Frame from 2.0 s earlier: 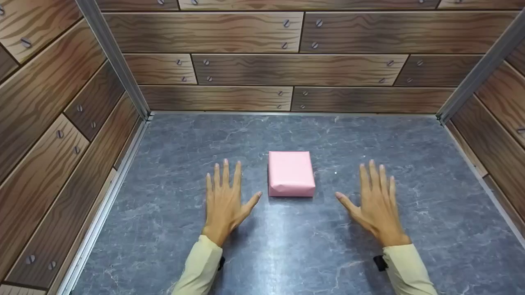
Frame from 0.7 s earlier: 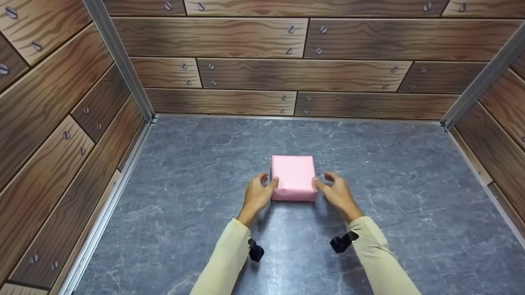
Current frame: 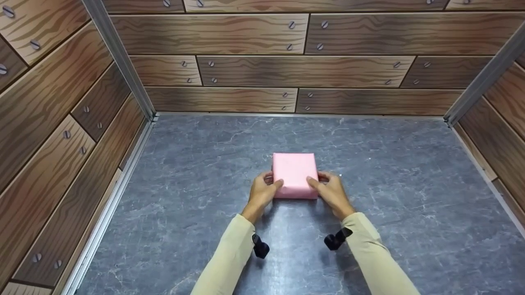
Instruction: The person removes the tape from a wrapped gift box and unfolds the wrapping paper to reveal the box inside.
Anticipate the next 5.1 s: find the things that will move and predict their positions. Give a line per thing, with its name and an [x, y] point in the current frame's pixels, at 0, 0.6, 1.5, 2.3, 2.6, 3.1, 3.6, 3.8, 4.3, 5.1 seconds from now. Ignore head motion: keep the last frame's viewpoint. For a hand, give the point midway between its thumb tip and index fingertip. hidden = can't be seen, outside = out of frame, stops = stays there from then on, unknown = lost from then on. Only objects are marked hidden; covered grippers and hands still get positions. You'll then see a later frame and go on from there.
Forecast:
left hand: [285, 180] [286, 180] [285, 175] [281, 171] [279, 169] [279, 167] [278, 168] [279, 169] [282, 174] [287, 184]
right hand: [318, 178] [318, 179] [323, 176] [322, 176] [326, 173] [331, 169] [331, 168] [330, 169] [327, 175] [324, 186]

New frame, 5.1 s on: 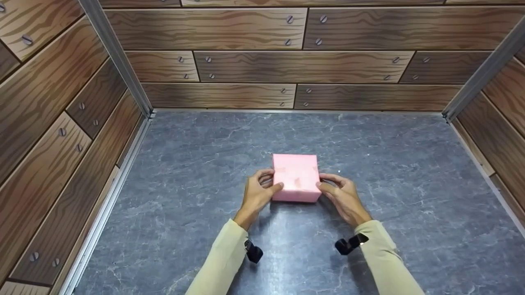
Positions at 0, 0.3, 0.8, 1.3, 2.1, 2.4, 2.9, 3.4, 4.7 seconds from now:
left hand: [285, 181] [286, 183] [287, 184] [285, 181] [307, 181] stops

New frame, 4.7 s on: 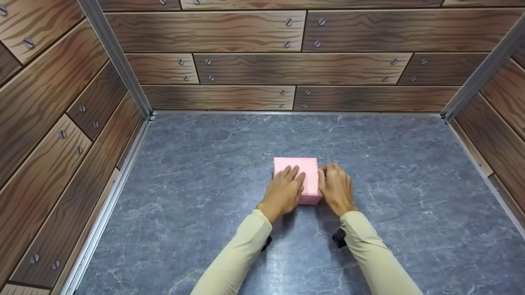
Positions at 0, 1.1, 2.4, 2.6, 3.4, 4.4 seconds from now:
right hand: [327, 174] [330, 175] [337, 177] [337, 177] [342, 179] [327, 183]

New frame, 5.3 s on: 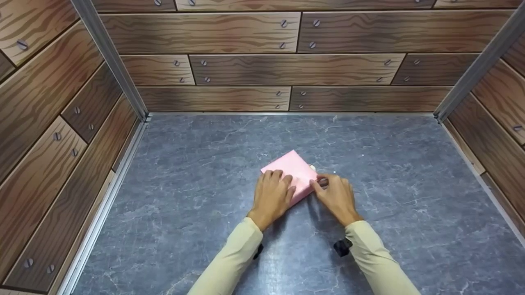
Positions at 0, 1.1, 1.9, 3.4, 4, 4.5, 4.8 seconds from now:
right hand: [319, 182] [314, 181] [315, 180] [309, 177] [311, 177] [315, 177] [317, 177]

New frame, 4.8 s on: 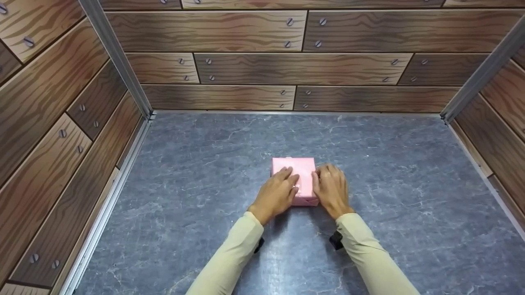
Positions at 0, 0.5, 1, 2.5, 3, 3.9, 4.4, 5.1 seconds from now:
right hand: [321, 177] [323, 177] [326, 177] [335, 180] [335, 179] [338, 181] [336, 180] [327, 183]

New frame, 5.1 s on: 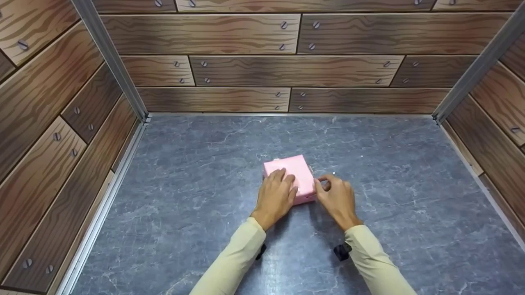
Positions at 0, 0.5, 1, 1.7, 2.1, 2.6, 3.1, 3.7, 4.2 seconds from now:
right hand: [322, 183] [318, 188] [319, 185] [312, 186] [312, 185] [312, 184] [312, 183] [312, 182] [306, 183]

